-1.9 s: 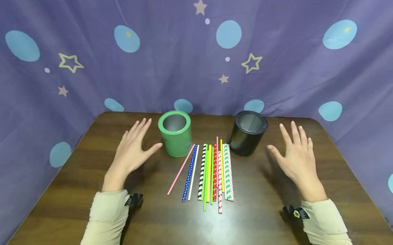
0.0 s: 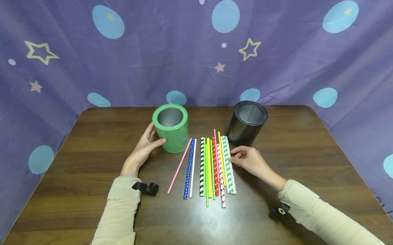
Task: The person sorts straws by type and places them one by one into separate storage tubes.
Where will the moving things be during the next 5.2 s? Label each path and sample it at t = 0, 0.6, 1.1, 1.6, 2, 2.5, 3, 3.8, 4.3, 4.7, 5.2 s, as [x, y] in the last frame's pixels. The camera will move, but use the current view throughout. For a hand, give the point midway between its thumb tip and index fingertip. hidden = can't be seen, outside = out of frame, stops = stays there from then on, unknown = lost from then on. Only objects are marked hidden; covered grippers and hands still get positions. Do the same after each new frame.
white straw with small dots: [232, 165] [232, 164] [235, 160] [231, 149] [221, 137] [208, 106] [196, 97] [185, 106] [181, 116] stops
right hand: [226, 157] [226, 159] [228, 157] [227, 147] [218, 136] [203, 108] [190, 99] [179, 112] [191, 119] [205, 136] [218, 150]

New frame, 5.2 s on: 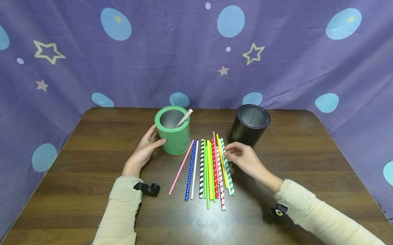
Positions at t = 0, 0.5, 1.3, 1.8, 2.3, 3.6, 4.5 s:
green and white striped straw: [227, 167] [227, 167] [230, 167] [232, 166] [227, 154] [204, 108] [180, 122]
right hand: [220, 152] [222, 157] [223, 156] [223, 155] [222, 143] [205, 106] [189, 120]

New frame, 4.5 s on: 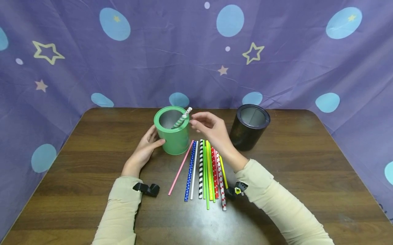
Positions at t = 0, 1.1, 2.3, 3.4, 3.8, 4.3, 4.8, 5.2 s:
white straw with red hearts: [220, 179] [220, 179] [222, 177] [222, 174] [221, 165] [219, 150] [213, 129] [205, 118]
right hand: [188, 120] [211, 150] [212, 161] [215, 157] [216, 148] [217, 135] [214, 117] [211, 110]

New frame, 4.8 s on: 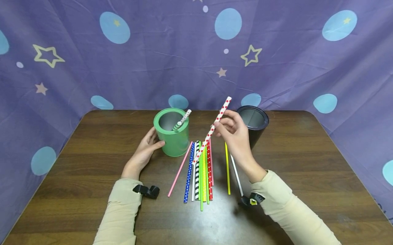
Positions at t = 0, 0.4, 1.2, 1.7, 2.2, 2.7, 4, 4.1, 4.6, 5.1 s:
white straw with red hearts: [212, 130] [204, 120] [195, 119] [188, 122] [180, 124] stops
right hand: [214, 118] [210, 112] [193, 119] [187, 123] [193, 124] [200, 137] [203, 157] [203, 158] [205, 159] [207, 162]

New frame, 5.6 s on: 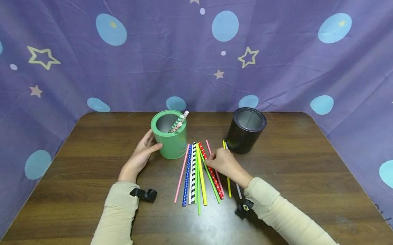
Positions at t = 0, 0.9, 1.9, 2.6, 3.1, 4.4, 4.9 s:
red straw with white dots: [211, 171] [212, 154] [214, 132] [202, 121] [193, 124] [169, 128] [169, 128]
right hand: [203, 164] [207, 145] [213, 129] [204, 119] [192, 123] [185, 129] [189, 135]

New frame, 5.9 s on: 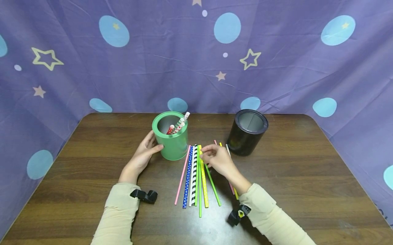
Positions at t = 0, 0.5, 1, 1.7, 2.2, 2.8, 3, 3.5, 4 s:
thick yellow straw: [204, 176] [204, 176] [206, 178] [211, 175] [215, 170] [208, 163] [206, 154] [210, 143] [190, 132]
right hand: [197, 154] [197, 159] [198, 162] [202, 166] [205, 159] [205, 148] [207, 142] [215, 132] [199, 125]

